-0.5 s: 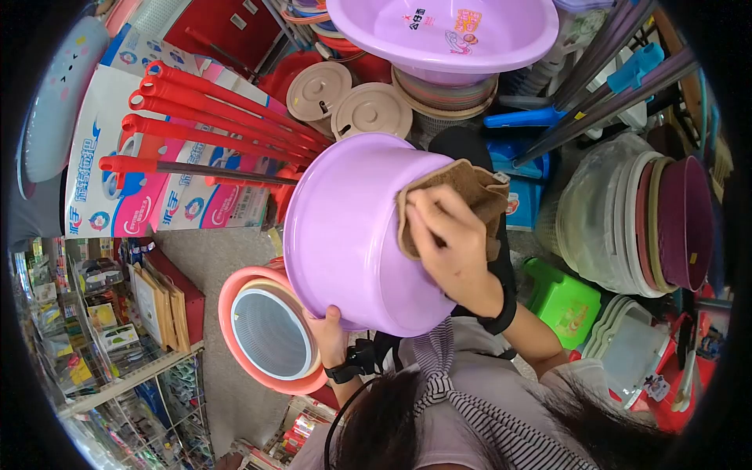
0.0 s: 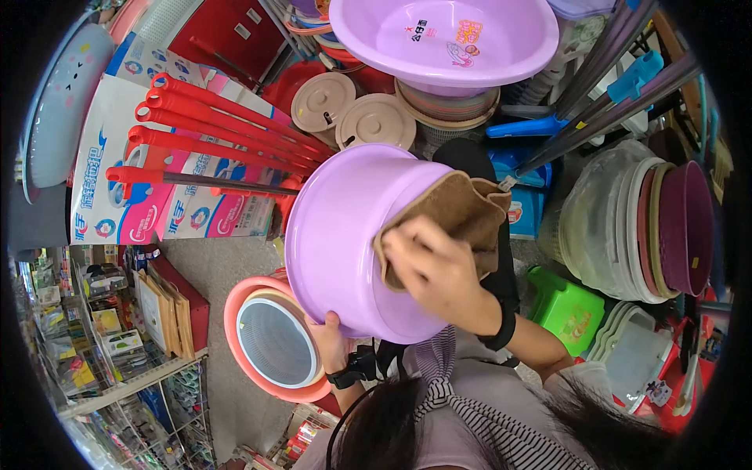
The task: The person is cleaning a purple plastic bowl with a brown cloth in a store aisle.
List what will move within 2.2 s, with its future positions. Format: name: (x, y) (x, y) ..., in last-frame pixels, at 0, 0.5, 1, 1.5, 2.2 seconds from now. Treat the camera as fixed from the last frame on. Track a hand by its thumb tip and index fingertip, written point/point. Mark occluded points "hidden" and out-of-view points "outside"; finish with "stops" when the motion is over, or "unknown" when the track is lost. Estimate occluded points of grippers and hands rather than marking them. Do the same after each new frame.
brown cloth: (447, 226) (448, 225) (462, 219) (452, 219) (440, 220)
left hand: (327, 311)/(315, 288) (332, 314)/(316, 291) (333, 328)/(316, 296) (339, 326)/(324, 294) (335, 320)/(315, 294)
right hand: (394, 252)/(387, 239) (402, 244)/(396, 226) (425, 216)/(425, 203) (409, 226)/(408, 210) (393, 236)/(391, 218)

